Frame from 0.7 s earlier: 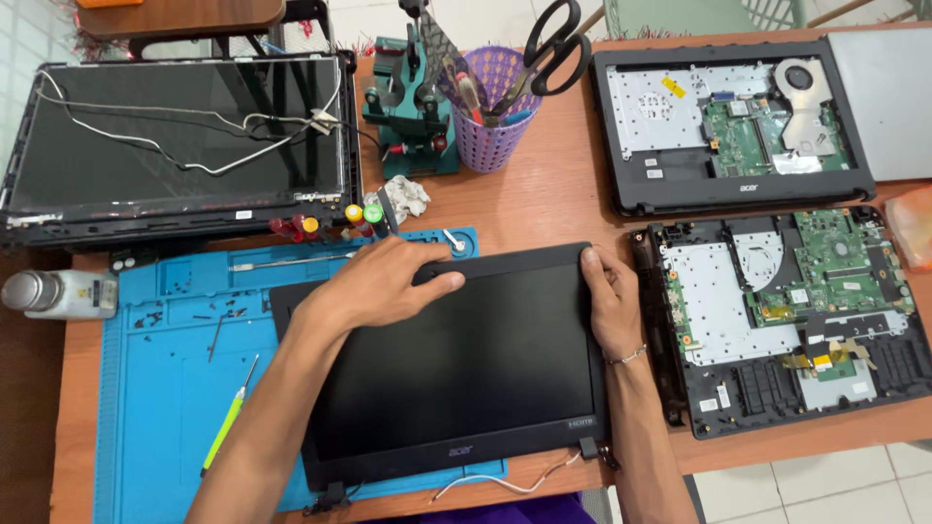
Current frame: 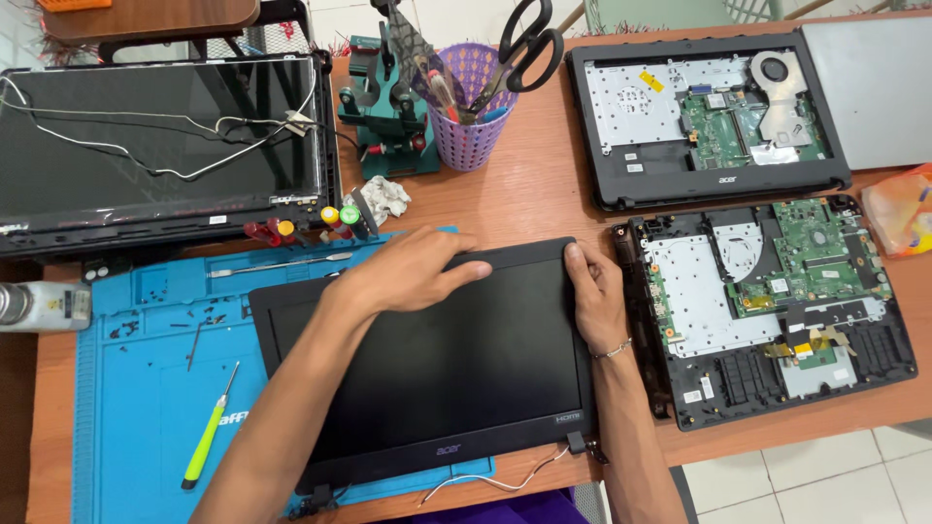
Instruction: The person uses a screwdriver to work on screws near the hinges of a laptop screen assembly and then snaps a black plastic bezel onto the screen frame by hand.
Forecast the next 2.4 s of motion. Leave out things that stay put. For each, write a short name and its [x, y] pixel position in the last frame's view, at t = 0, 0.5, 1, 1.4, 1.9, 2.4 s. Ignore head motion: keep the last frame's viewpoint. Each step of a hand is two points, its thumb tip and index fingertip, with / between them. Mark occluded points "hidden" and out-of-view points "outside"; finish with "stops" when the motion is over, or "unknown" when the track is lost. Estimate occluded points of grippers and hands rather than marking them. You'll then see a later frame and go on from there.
left hand: [487, 270]/[480, 255] [444, 273]/[439, 251] [387, 278]/[383, 275] [356, 281]/[351, 279] [326, 281]/[320, 288] [275, 281]/[275, 299]
right hand: [571, 246]/[553, 251] [572, 243]/[554, 253] [573, 247]/[559, 256] [573, 246]/[564, 267] stops

